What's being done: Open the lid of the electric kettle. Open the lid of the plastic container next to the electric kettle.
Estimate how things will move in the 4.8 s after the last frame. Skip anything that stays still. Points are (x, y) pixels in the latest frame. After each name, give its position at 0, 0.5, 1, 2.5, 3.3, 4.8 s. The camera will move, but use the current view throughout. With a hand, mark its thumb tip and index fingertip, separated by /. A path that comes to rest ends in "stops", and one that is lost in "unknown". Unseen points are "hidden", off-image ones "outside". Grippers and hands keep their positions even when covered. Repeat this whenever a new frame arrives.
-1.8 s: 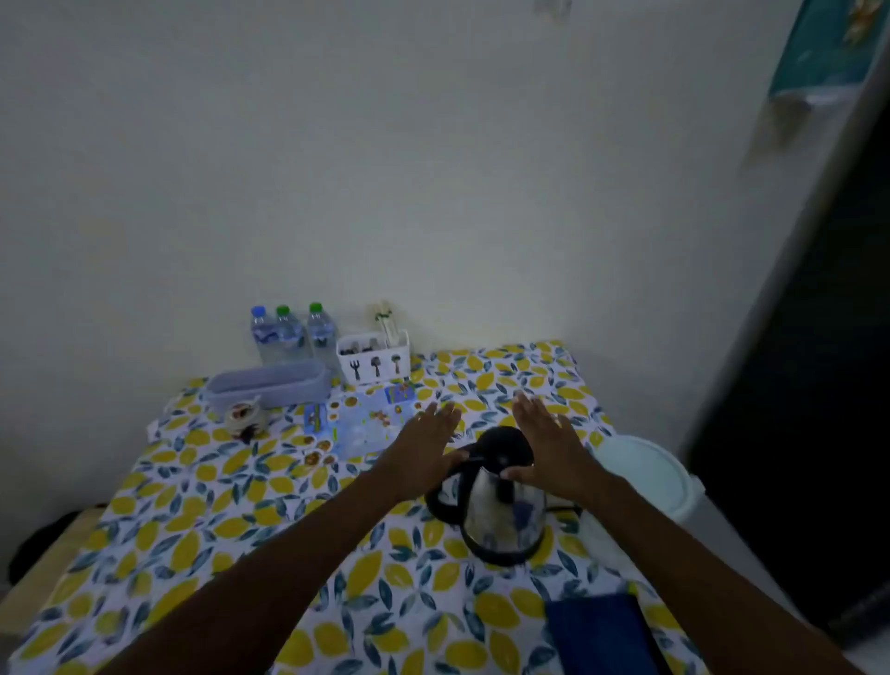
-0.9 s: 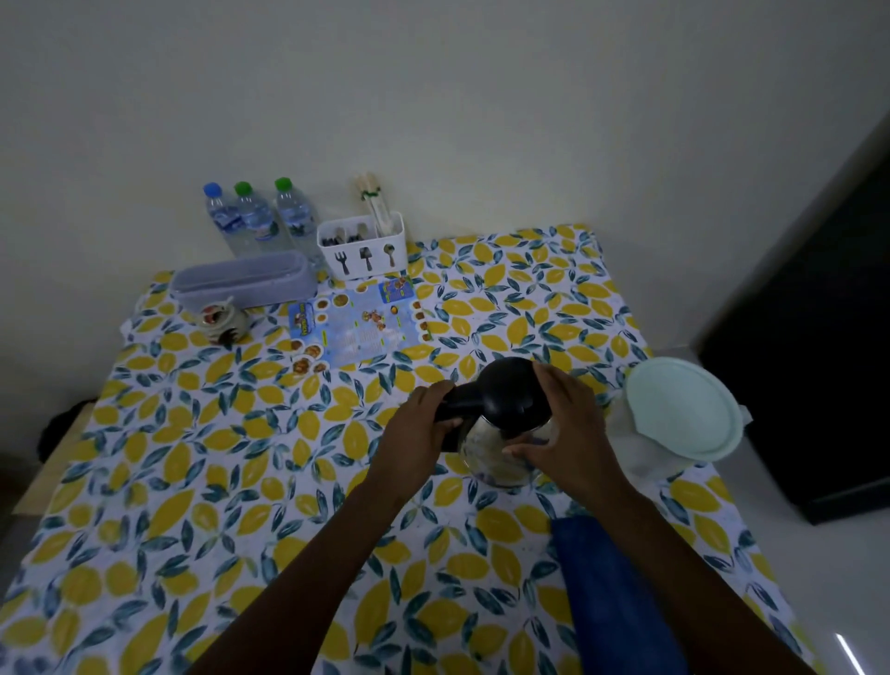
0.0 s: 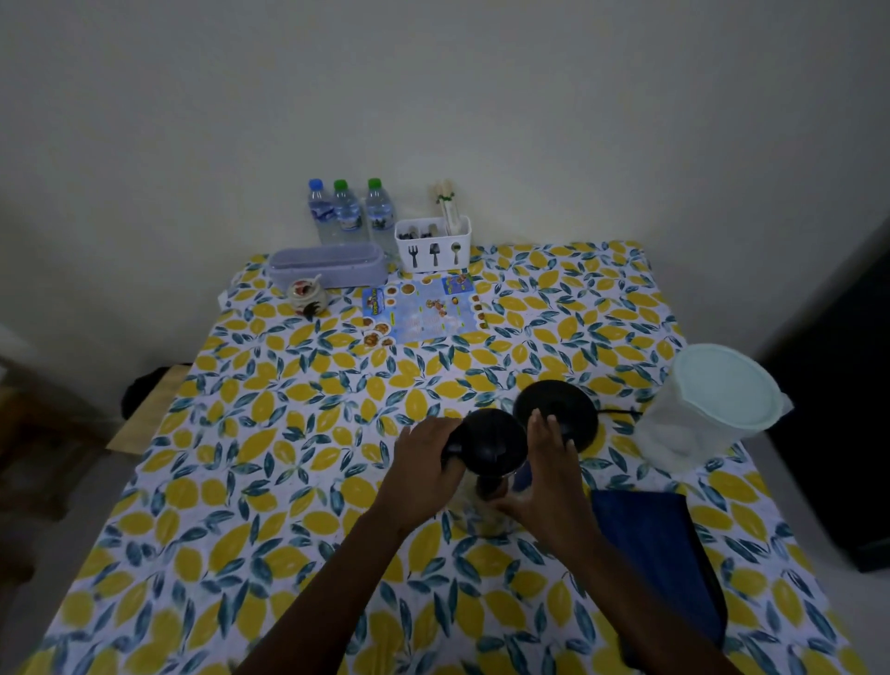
clear plastic pitcher with mint lid: (705, 409) (705, 409) (705, 409) (708, 411) (631, 415) (560, 402)
left hand: (459, 448)/(458, 420) (499, 430)/(479, 404) (395, 429)/(412, 415) (727, 439)/(730, 389) (655, 463)/(648, 372) (590, 425)/(521, 367)
right hand: (483, 494)/(531, 414) (494, 503)/(530, 431) (499, 505)/(532, 438) (781, 383)/(769, 413) (662, 354)/(705, 388) (545, 327)/(571, 337)

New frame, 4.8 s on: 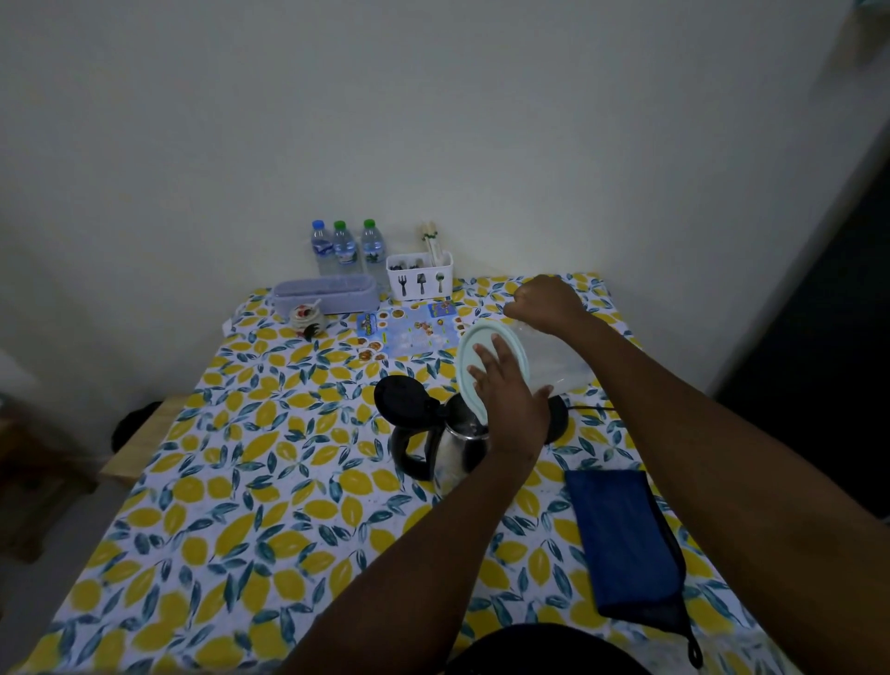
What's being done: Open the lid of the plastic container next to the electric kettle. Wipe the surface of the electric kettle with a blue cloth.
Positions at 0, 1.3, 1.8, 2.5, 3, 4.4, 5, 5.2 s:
steel electric kettle with black lid: (456, 450) (456, 450) (456, 450) (456, 450) (486, 461) (466, 443) stops
clear plastic pitcher with mint lid: (526, 367) (550, 376) (614, 396) (644, 397) stops
blue cloth: (626, 543) (626, 543) (626, 543) (626, 543) (626, 543) (626, 543) (625, 531) (607, 504)
left hand: (550, 385)/(494, 340) (567, 403)/(541, 339) (634, 414)/(642, 358) (648, 412)/(650, 372) (490, 416)/(490, 387) (543, 468)/(549, 439) (564, 497)/(564, 474) (541, 464)/(542, 445)
right hand: (512, 312)/(532, 315) (563, 320)/(569, 331) (662, 365)/(661, 369) (702, 380)/(695, 377) (511, 459)/(542, 390) (559, 503)/(580, 459) (615, 529)/(614, 503) (606, 491)/(605, 474)

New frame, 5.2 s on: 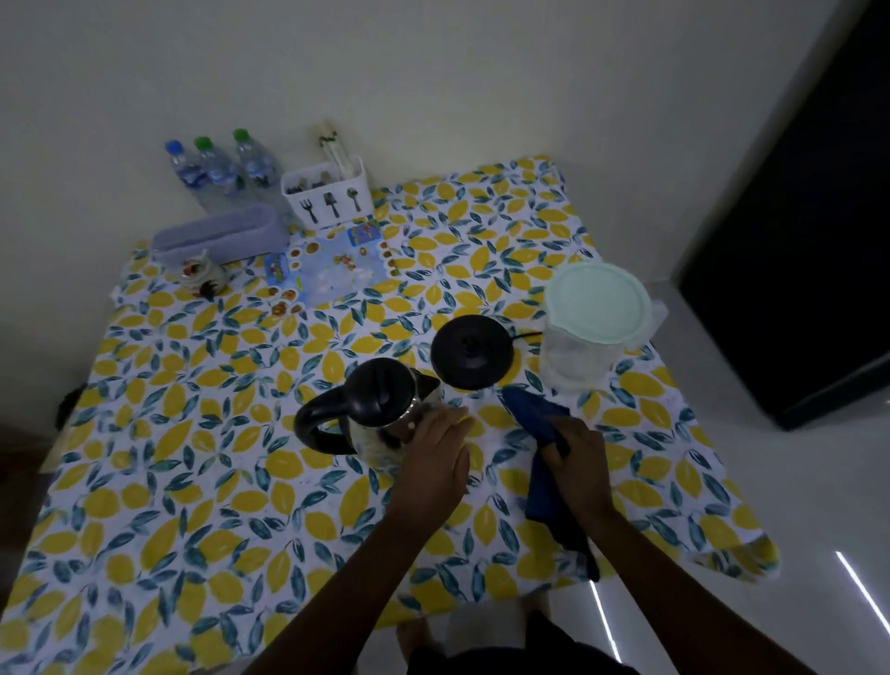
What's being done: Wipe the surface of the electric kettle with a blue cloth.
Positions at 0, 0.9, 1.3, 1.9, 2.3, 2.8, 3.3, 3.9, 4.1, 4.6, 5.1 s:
steel electric kettle with black lid: (384, 415) (363, 429) (391, 431) (395, 419) (398, 421) (398, 410) (399, 418) (396, 417) (397, 423) (387, 421) (366, 370)
blue cloth: (551, 459) (353, 404) (403, 387) (429, 423) (434, 395) (397, 450) (441, 402) (425, 423) (420, 377) (431, 366) (465, 426)
left hand: (466, 441)/(469, 415) (330, 414)/(334, 400) (378, 411)/(362, 368) (387, 414)/(359, 362) (387, 415)/(359, 363) (387, 414)/(358, 361) (386, 415)/(358, 362) (389, 417)/(358, 361) (375, 422)/(352, 373) (332, 415)/(328, 404) (318, 372)/(314, 368)
right hand: (551, 443)/(550, 422) (364, 393)/(374, 369) (420, 341)/(429, 369) (446, 381)/(427, 397) (416, 341)/(407, 359) (421, 424)/(437, 418) (413, 352)/(413, 368) (452, 373)/(444, 370) (405, 342)/(402, 344) (444, 320)/(444, 349) (457, 382)/(471, 406)

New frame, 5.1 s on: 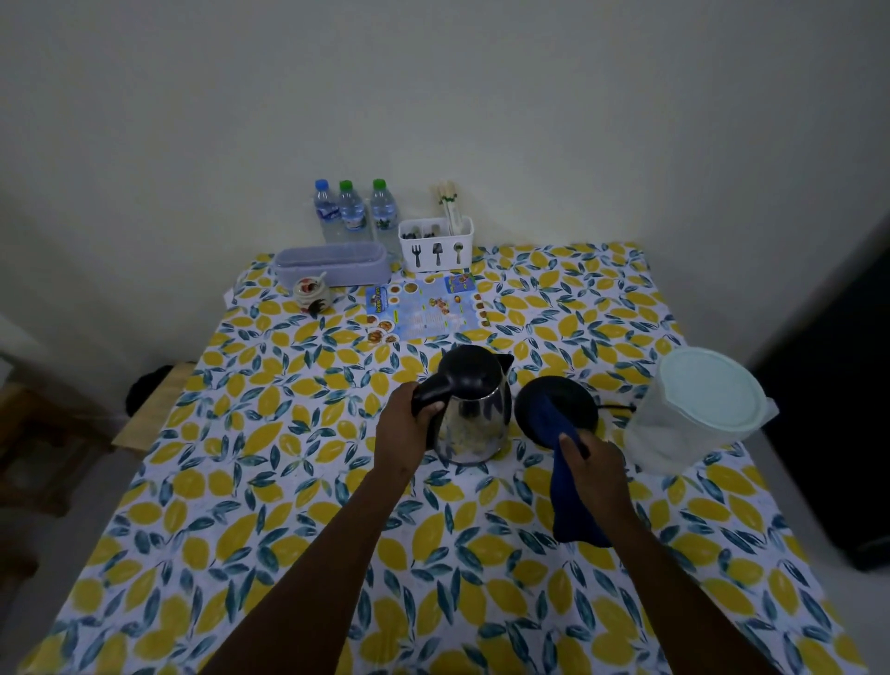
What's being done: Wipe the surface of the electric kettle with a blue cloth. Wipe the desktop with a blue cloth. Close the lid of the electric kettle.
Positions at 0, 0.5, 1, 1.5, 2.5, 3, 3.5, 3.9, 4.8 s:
blue cloth: (572, 480) (549, 499) (472, 504) (462, 526) (531, 539) (554, 491) (657, 571) (675, 529) (675, 529)
left hand: (437, 399)/(431, 396) (432, 508)/(401, 468) (432, 580)/(392, 519) (421, 607)/(380, 521) (463, 626)/(433, 530) (461, 629)/(432, 531) (538, 597)/(516, 529) (577, 578)/(564, 512) (417, 405)/(403, 375)
right hand: (561, 435)/(576, 462) (522, 498)/(530, 485) (443, 518)/(441, 493) (437, 548)/(432, 515) (513, 554)/(508, 519) (531, 499)/(531, 466) (633, 588)/(630, 547) (637, 565)/(649, 535) (451, 418)/(468, 355)

